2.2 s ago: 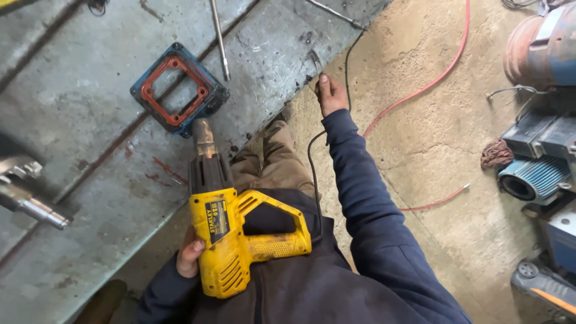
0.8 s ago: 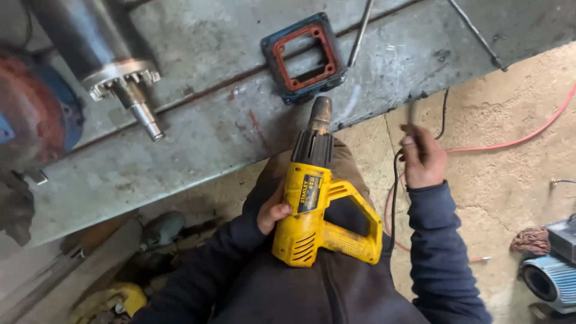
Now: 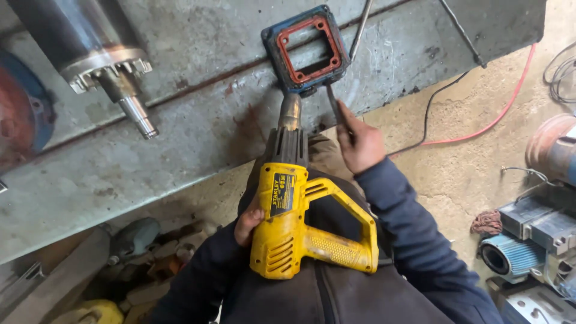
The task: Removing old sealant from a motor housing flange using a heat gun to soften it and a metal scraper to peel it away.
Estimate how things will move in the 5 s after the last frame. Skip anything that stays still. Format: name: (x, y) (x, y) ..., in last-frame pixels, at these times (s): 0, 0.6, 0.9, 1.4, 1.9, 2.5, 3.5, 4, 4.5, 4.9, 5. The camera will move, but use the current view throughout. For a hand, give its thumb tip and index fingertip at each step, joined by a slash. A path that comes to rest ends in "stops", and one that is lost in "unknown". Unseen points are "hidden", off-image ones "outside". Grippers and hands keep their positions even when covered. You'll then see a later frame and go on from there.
yellow Stanley heat gun: (282, 202) (286, 198) (284, 199) (284, 199) (284, 199) (301, 203) (294, 206) (306, 208) (291, 202) (265, 199) (257, 198)
dark-handled metal scraper knife: (340, 115) (340, 112) (338, 105) (333, 112) (342, 105) (338, 100) (352, 60) (357, 85) (345, 85) (342, 79) (339, 85)
left hand: (260, 210)/(281, 180) (266, 206)/(280, 183) (265, 209)/(281, 186) (263, 208)/(281, 187) (263, 210)/(283, 185) (279, 216)/(297, 183) (273, 222)/(297, 208) (285, 225)/(311, 207) (267, 217)/(290, 201) (237, 210)/(267, 188) (231, 211)/(263, 187)
right hand: (341, 126)/(341, 99) (340, 123)/(338, 94) (338, 123)/(336, 94) (333, 131)/(331, 101) (347, 119)/(343, 93) (347, 104)/(331, 87) (349, 69)/(344, 59) (360, 88)/(345, 66) (352, 97)/(329, 74) (335, 82)/(322, 72) (337, 84)/(319, 75)

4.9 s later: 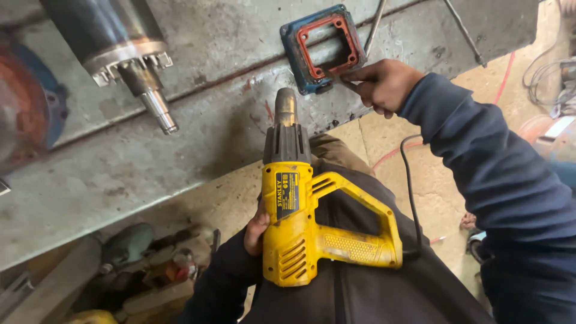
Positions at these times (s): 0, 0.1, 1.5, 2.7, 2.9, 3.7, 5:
yellow Stanley heat gun: (288, 202) (281, 201) (269, 199) (274, 197) (276, 198) (292, 201) (337, 202)
dark-handled metal scraper knife: (364, 86) (362, 92) (339, 89) (337, 113) (332, 115) (356, 118) (402, 98)
left hand: (262, 213)/(289, 192) (257, 214)/(285, 190) (246, 209)/(270, 199) (251, 208)/(277, 199) (255, 209)/(280, 198) (275, 211)/(288, 196) (322, 211)/(335, 185)
right hand: (358, 89)/(344, 79) (360, 91)/(342, 82) (347, 100)/(329, 72) (343, 132)/(337, 99) (340, 127)/(338, 100) (351, 134)/(356, 108) (407, 101)/(405, 93)

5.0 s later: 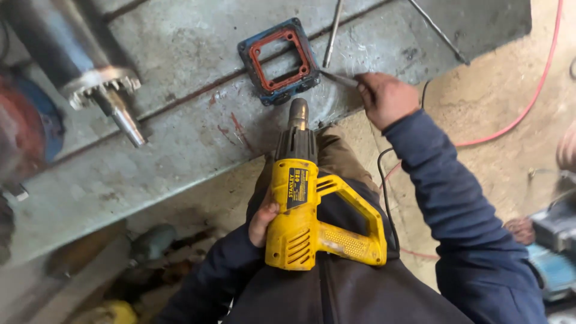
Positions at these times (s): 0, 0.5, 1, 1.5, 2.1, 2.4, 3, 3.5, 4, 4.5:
yellow Stanley heat gun: (294, 194) (317, 198) (330, 197) stops
dark-handled metal scraper knife: (356, 84) (325, 53) (320, 66) (311, 52) (315, 66) (313, 85) (307, 81) (312, 74) (310, 71) (320, 77)
left hand: (276, 204)/(294, 178) (300, 211)/(323, 186) (318, 216)/(325, 181) (318, 216)/(328, 181) (318, 217)/(321, 177) (320, 216)/(321, 176) (319, 217)/(334, 187) (324, 219)/(333, 185) (319, 221)/(334, 188) (321, 216)/(331, 186)
right hand: (360, 86)/(358, 78) (320, 57)/(326, 48) (313, 66)/(320, 57) (307, 55)/(314, 46) (309, 72)/(318, 63) (312, 89)/(318, 83) (312, 85)/(314, 77) (303, 76)/(313, 70) (298, 80)/(313, 70) (329, 84)/(317, 75)

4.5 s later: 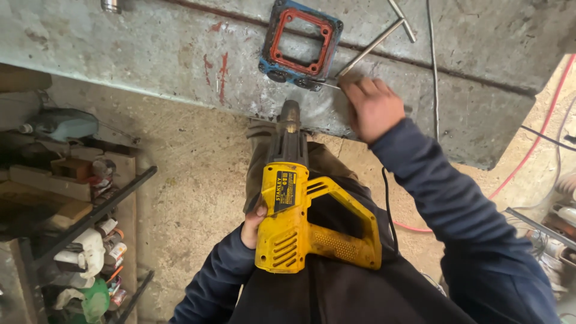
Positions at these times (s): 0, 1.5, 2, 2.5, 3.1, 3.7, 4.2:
yellow Stanley heat gun: (284, 198) (272, 215) stops
dark-handled metal scraper knife: (347, 90) (356, 101) (353, 99) (351, 99) (340, 94) (337, 89) (348, 91)
left hand: (266, 208)/(290, 187) (250, 232)/(281, 195) (248, 234)/(281, 198) (249, 230)/(274, 194) stops
right hand: (349, 101)/(346, 86) (359, 109)/(354, 93) (352, 112)/(349, 101) (361, 107)/(350, 90) (350, 111)/(340, 92) (348, 99)/(337, 80) (352, 99)/(344, 82)

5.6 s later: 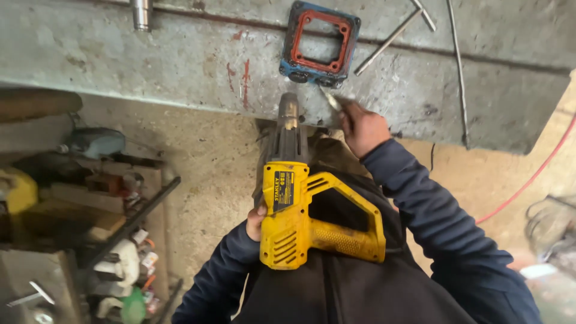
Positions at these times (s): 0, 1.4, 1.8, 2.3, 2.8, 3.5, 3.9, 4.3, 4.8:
yellow Stanley heat gun: (285, 198) (243, 181) (254, 190) (270, 190) (272, 187) (271, 181) (267, 179) stops
dark-handled metal scraper knife: (337, 106) (355, 85) (356, 83) (357, 88) (356, 85) (361, 90) (358, 84) (357, 85) (350, 86)
square blue and red housing flange: (320, 44) (330, 39) (332, 43) (333, 46) (335, 45) (338, 42) (340, 39) stops
left hand: (264, 210)/(293, 193) (220, 187)/(249, 169) (232, 197)/(258, 171) (250, 199)/(272, 165) (253, 198)/(278, 172) (252, 190)/(280, 167) (246, 189)/(276, 165) (245, 186)/(273, 160) (248, 184)/(279, 161)
right hand: (341, 119)/(340, 107) (353, 87)/(360, 84) (354, 82)/(366, 80) (351, 86)/(363, 83) (354, 81)/(362, 81) (356, 92)/(363, 91) (355, 87)/(361, 85) (354, 86)/(361, 87) (347, 87)/(355, 83)

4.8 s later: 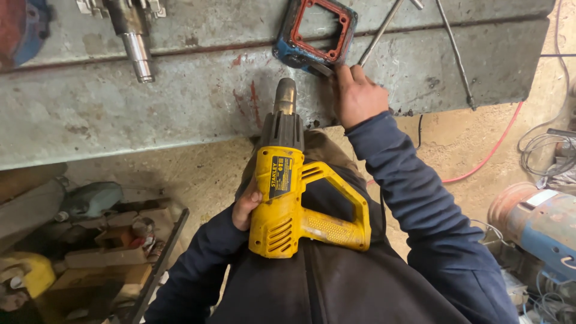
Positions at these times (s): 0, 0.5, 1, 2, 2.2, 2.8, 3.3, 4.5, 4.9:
yellow Stanley heat gun: (278, 184) (277, 182) (278, 181) (268, 174) (273, 175) (287, 185) (272, 157) (262, 147) (251, 148)
dark-handled metal scraper knife: (336, 76) (336, 74) (394, 87) (405, 137) (420, 142) (350, 117) (332, 110) (355, 51) (355, 51)
square blue and red housing flange: (317, 31) (326, 33) (345, 24) (345, 24) (345, 24) (345, 24) (345, 24) (345, 15) (342, 17)
left hand: (259, 197)/(284, 166) (258, 194)/(279, 166) (260, 194)/(281, 173) (248, 190)/(262, 183) (251, 189)/(267, 186) (272, 196)/(289, 170) (253, 158)/(276, 150) (242, 146)/(269, 146) (228, 150)/(259, 148)
right hand: (333, 78)/(340, 73) (333, 75)/(339, 67) (385, 97)/(395, 83) (412, 136)/(401, 143) (420, 144)/(411, 145) (348, 130)/(354, 114) (330, 115)/(334, 115) (365, 57)/(366, 58) (363, 62)/(364, 67)

